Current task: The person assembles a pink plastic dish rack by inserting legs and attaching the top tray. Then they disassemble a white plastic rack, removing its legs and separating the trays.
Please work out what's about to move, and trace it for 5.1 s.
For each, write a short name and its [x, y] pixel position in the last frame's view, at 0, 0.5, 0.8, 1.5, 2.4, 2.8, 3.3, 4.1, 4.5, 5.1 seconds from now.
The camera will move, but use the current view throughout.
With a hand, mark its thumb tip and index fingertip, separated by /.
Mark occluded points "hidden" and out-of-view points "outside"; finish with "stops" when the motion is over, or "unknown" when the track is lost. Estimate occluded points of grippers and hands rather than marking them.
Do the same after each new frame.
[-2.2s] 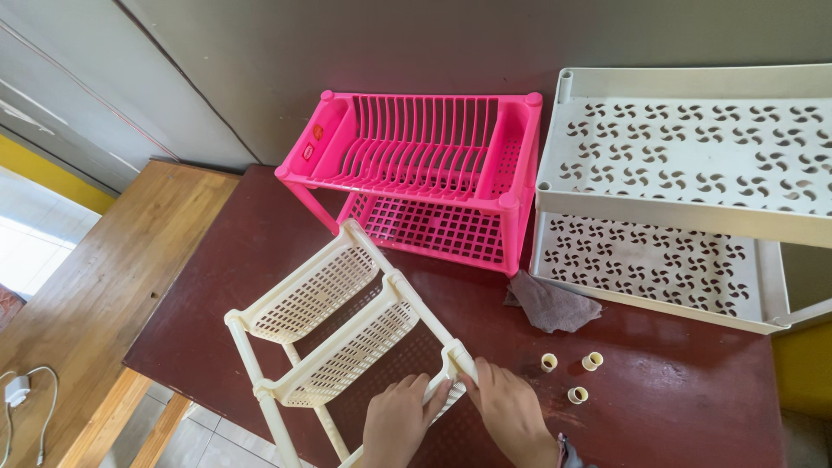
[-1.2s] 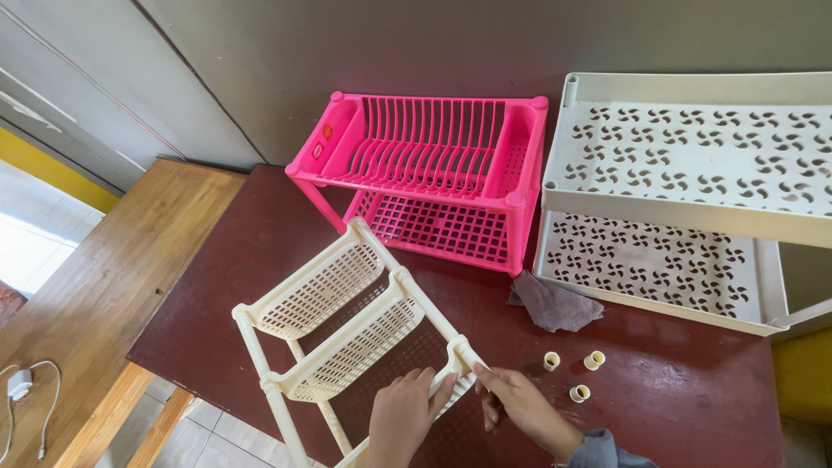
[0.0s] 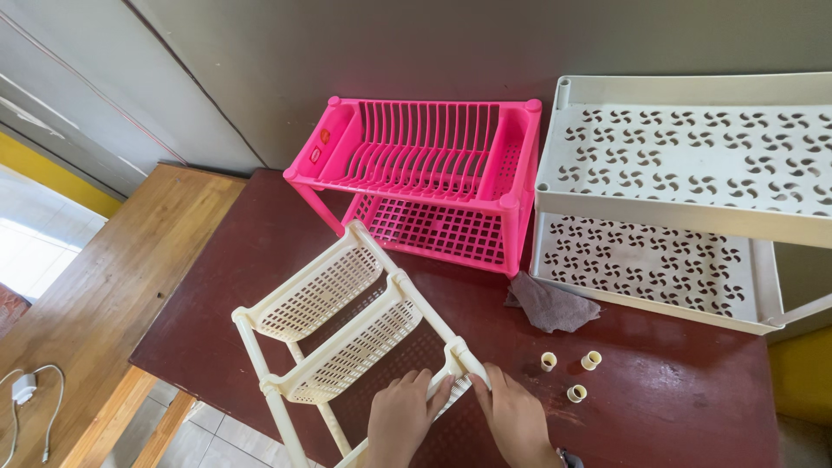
short white plastic leg: [476, 369] [475, 369] [474, 369] [478, 373] [477, 373] [480, 373] [515, 383] [578, 337] [575, 344] [575, 343]
right hand: [473, 379]/[485, 372] [474, 385]/[488, 362] [475, 386]/[488, 360] [475, 382]/[486, 362] [474, 382]/[477, 373] [485, 393]/[491, 372] [506, 391]/[519, 377] [572, 341]/[576, 321] [574, 349]/[574, 331] [575, 403]/[595, 371]

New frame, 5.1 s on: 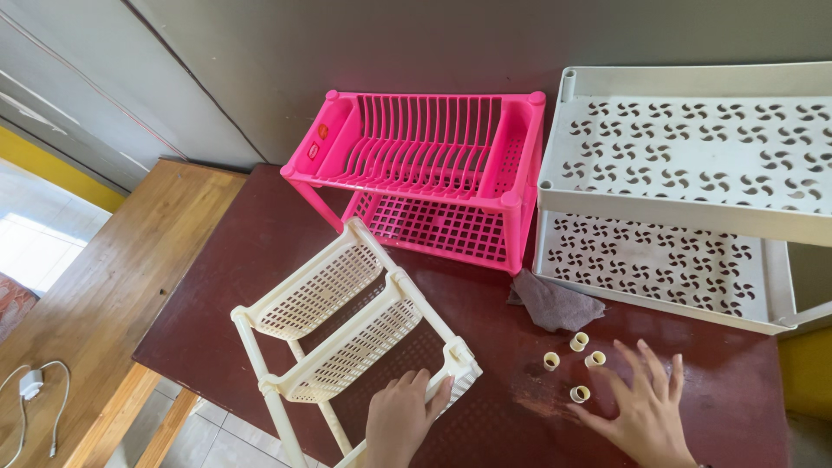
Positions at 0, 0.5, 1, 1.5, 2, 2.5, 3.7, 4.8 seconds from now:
short white plastic leg: [551, 361] [551, 361] [551, 361] [551, 361] [573, 359] [560, 348] [524, 382] hidden
short white plastic leg: [580, 394] [586, 373] stops
right hand: [577, 405]/[597, 372] [590, 385]/[598, 365] [590, 385]/[606, 367] [554, 381]/[569, 349] [572, 367]/[585, 353] [575, 370]/[590, 347] [522, 395]/[520, 363] [570, 367]/[561, 347]

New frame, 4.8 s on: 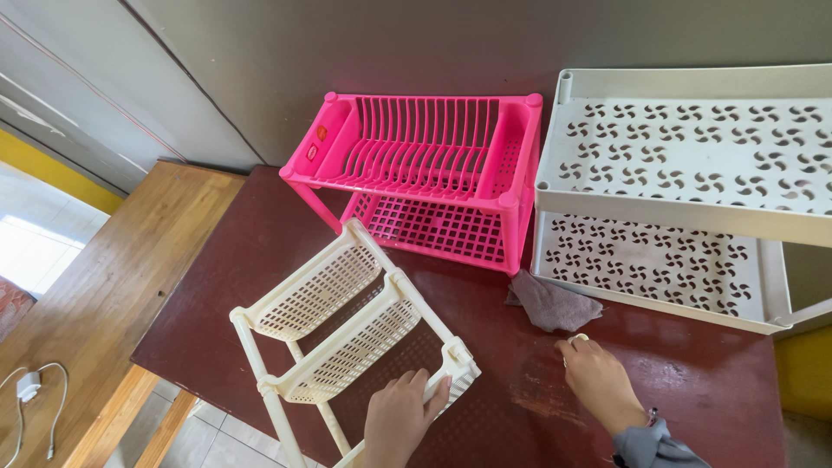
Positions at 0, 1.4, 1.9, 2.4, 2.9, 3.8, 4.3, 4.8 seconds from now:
white perforated plastic tray: [443, 395] [412, 424] [407, 431] [404, 433] [406, 433] [463, 381] [455, 398] [457, 382]
long white plastic leg: [283, 432] [278, 430] [274, 429] [273, 427] [273, 426] [309, 438] [319, 441] [323, 435]
left hand: [448, 381]/[421, 398] [390, 323]/[360, 327] [391, 325]/[362, 323] [393, 329]/[361, 331] [393, 327]/[362, 329] [355, 370]/[343, 368] [360, 359]/[347, 360] [353, 353]/[338, 352]
right hand: [570, 366]/[561, 345] [433, 360]/[448, 354] [432, 369]/[447, 359] [433, 375]/[445, 373] [436, 381]/[444, 376] [377, 411]/[397, 393] [395, 455]/[410, 453] [408, 450]/[415, 440]

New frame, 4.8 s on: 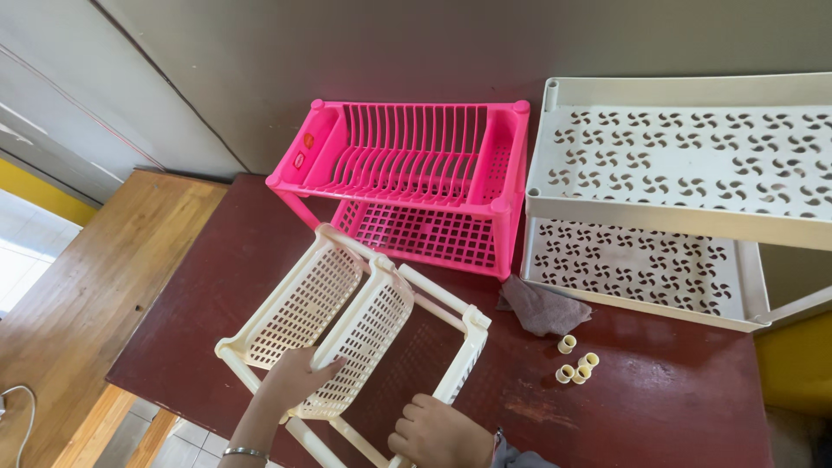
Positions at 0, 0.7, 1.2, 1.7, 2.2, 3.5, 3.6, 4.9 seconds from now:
white plastic basket rack: [330, 328] [325, 329] [321, 327] [331, 326] [312, 325] [305, 327] [313, 327] [289, 323]
white perforated plastic tray: [450, 387] [432, 419] [448, 389] [446, 388] [426, 413] [450, 371] [451, 371] [440, 377]
long white plastic leg: [316, 446] [324, 453] [307, 458] [315, 461] hidden [314, 406] [318, 419] [351, 446]
left hand: [345, 362]/[329, 362] [363, 343]/[340, 329] [350, 342]/[325, 322] [362, 350]/[338, 337] [340, 356]/[312, 353] [211, 396]/[205, 388] [194, 391]/[188, 382] [295, 358]/[267, 389]
right hand: [402, 457]/[410, 447] [442, 402]/[446, 406] [437, 427]/[444, 434] [431, 426]/[435, 429] [461, 382]/[467, 342] [367, 449]/[365, 429] [368, 446]/[365, 437] [399, 448]/[406, 456]

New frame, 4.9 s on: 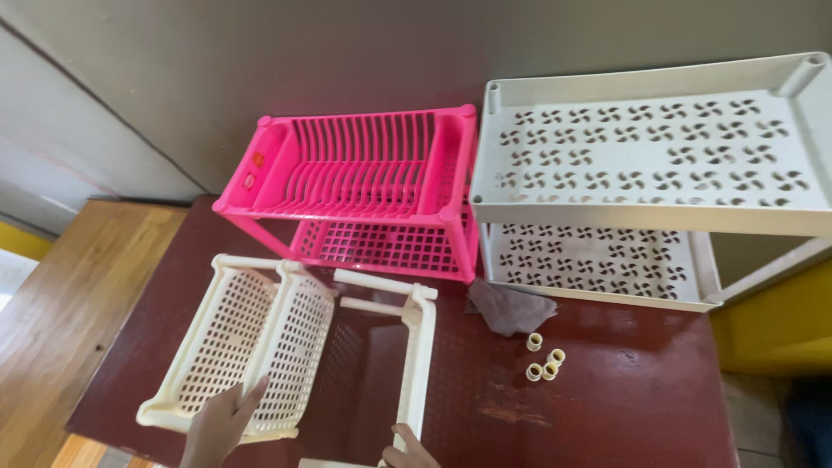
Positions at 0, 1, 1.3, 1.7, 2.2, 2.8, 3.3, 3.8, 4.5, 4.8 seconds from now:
white perforated plastic tray: [416, 383] [416, 358] [413, 360] [415, 353] stops
long white plastic leg: [334, 464] [443, 459] [440, 460] [433, 458] [436, 462] [435, 457] [437, 444] [446, 440] [456, 437] [456, 442]
left hand: [266, 383]/[240, 418] [365, 432]/[360, 415] [426, 428]/[417, 401] [430, 421]/[422, 392] [431, 422]/[424, 391] [430, 423]/[425, 391] [435, 419]/[426, 385] [436, 420]/[427, 382] [445, 421]/[436, 387] [448, 419]/[437, 387]
right hand: [384, 458]/[391, 467] [420, 455]/[429, 439] [416, 434]/[432, 454] [411, 464]/outside [406, 444]/[432, 462] [415, 439]/[424, 449] [416, 440]/[428, 456] [420, 440]/[431, 454] [428, 426]/[439, 441] [436, 424]/[444, 445]

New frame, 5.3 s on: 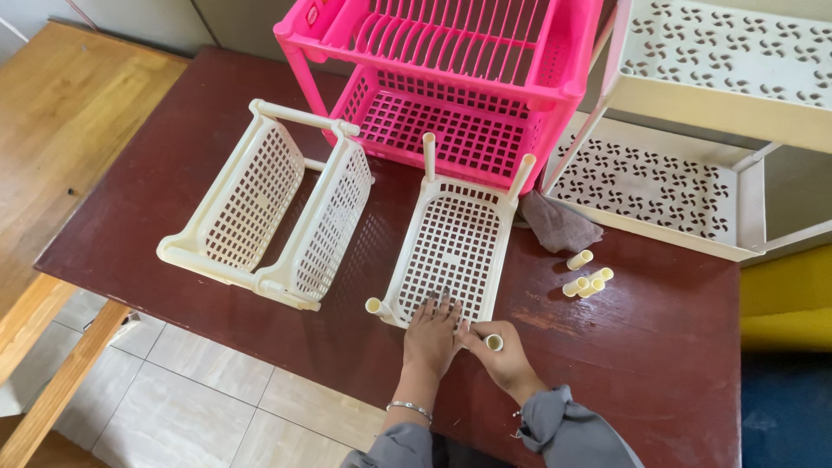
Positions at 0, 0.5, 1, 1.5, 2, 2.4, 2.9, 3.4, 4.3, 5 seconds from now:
long white plastic leg: [494, 342] [490, 352] [487, 331] [499, 347] [495, 342] [494, 334] [498, 348] [504, 352] [501, 347] [524, 331]
right hand: [461, 333]/[465, 349] [469, 332]/[467, 340] [457, 339]/[462, 350] [468, 327]/[482, 352] [473, 326]/[472, 340] [463, 324]/[462, 339] [468, 323]/[479, 345] [472, 343]/[479, 358] [480, 330]/[476, 343] [530, 318]/[524, 317]

